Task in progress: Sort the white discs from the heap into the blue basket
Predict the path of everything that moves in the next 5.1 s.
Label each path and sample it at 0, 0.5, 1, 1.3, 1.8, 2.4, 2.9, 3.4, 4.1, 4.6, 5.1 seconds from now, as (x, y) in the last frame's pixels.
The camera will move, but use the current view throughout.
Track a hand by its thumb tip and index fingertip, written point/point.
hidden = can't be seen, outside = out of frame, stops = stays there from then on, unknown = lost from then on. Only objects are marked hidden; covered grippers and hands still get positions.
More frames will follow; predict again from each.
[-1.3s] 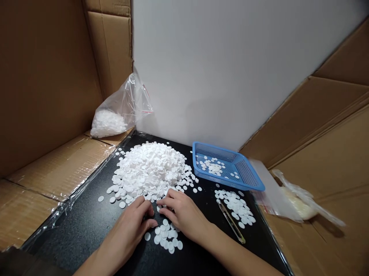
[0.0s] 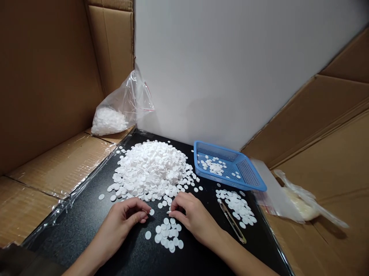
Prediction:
white disc: (152, 212) (152, 212) (160, 206) (161, 210) hidden hidden hidden hidden hidden hidden hidden
white disc: (169, 212) (173, 220) hidden hidden hidden hidden hidden hidden hidden hidden hidden
left hand: (150, 211)/(151, 214) (151, 208)/(152, 219) (155, 207)/(161, 210) (155, 211)/(166, 211) (160, 210)/(163, 217) (160, 200)/(162, 208) (162, 203)/(158, 214) (158, 194)/(153, 209) (149, 203)/(149, 208) (148, 193)/(148, 202) (148, 211)/(149, 219)
right hand: (171, 213)/(173, 214) (184, 212)/(177, 220) (176, 211)/(176, 217) (183, 212)/(181, 220) (175, 209)/(172, 212) (178, 202)/(176, 205) (177, 205)/(175, 204) (179, 214)/(178, 221) (187, 201)/(187, 207) (179, 209)/(176, 211) (180, 205)/(176, 209)

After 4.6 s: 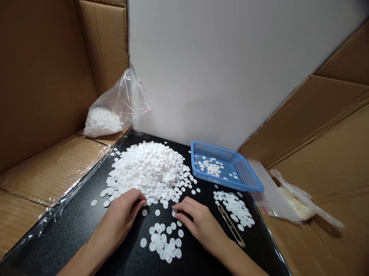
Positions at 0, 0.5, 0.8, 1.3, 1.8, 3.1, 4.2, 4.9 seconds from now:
left hand: (144, 199)/(143, 208) (143, 217)/(145, 226) (141, 208)/(142, 216) (141, 213)/(141, 222) (142, 216)/(144, 225) (156, 235)/(162, 226) (155, 235)/(164, 238) outside/(178, 233)
right hand: (176, 214)/(173, 217) (177, 210)/(173, 214) (179, 208)/(176, 213) (178, 213)/(177, 217) (172, 216)/(167, 220) (169, 208)/(167, 213) (167, 213)/(168, 214) (199, 203)/(198, 209)

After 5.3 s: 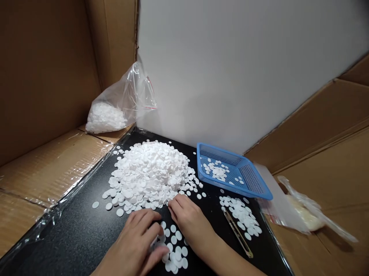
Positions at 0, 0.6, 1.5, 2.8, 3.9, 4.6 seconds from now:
left hand: (164, 245)/(163, 239) (155, 225)/(161, 219) (151, 213)/(154, 218) (149, 225)/(149, 236) (141, 215)/(142, 221) (141, 211)/(145, 217)
right hand: (172, 205)/(169, 211) (183, 212)/(178, 214) (174, 209)/(172, 214) (180, 218)/(177, 223) (170, 226)/(168, 232) (169, 211)/(166, 216)

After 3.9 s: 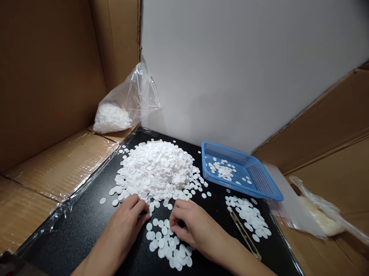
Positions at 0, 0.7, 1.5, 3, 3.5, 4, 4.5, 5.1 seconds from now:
left hand: (146, 212)/(147, 217) (145, 207)/(149, 214) (153, 213)/(157, 220) (145, 201)/(151, 207) (145, 202)/(153, 205) (149, 206)/(149, 210) (150, 209)/(154, 218) (152, 202)/(155, 208)
right hand: (174, 223)/(172, 228) (173, 208)/(169, 213) (172, 207)/(170, 216) (174, 208)/(172, 212) (164, 221)/(158, 221) (178, 205)/(175, 211) (171, 202)/(164, 203) (167, 206)/(164, 207)

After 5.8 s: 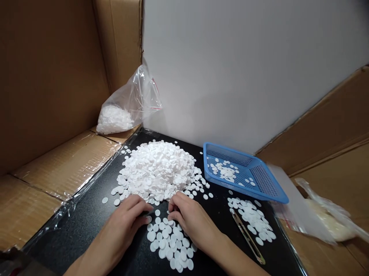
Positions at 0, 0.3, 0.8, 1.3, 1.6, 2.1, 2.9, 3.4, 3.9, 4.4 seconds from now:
handful of white discs: (171, 244) (171, 244) (171, 244) (171, 244) (170, 253) (196, 203) (220, 156) (227, 167) stops
left hand: (145, 211)/(153, 212) (144, 216)/(145, 225) (135, 223)/(148, 216) (146, 230)/(160, 212) (165, 232)/(171, 205) (159, 216)/(160, 204) (179, 256)/(200, 241) (169, 249)/(190, 245) (161, 225)/(167, 217) (165, 212)/(170, 211)
right hand: (173, 212)/(171, 215) (173, 212)/(169, 212) (166, 219)/(163, 224) (180, 271)/(179, 215) (156, 269)/(163, 213) (146, 233)/(147, 220) (215, 149)/(214, 156) (204, 164)/(198, 164) (174, 208)/(167, 202) (174, 210)/(172, 211)

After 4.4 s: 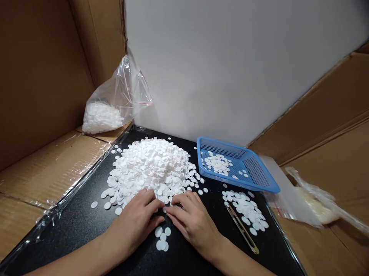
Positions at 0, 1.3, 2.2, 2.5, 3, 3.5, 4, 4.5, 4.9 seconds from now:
white disc: hidden (162, 209) (162, 214) (161, 213) (170, 216) hidden hidden hidden hidden
left hand: (159, 213)/(164, 212) (151, 212)/(161, 212) (170, 218)/(170, 200) (167, 216)/(169, 198) (158, 225)/(171, 214) (146, 226)/(161, 214) (165, 213)/(176, 212) (168, 214)/(172, 221) (166, 211)/(171, 221)
right hand: (168, 211)/(166, 211) (164, 212)/(165, 211) (166, 216)/(161, 214) (168, 217)/(167, 218) (178, 224)/(175, 231) (176, 234)/(167, 223) (185, 210)/(182, 212) (186, 213)/(182, 213) (184, 217)/(181, 217)

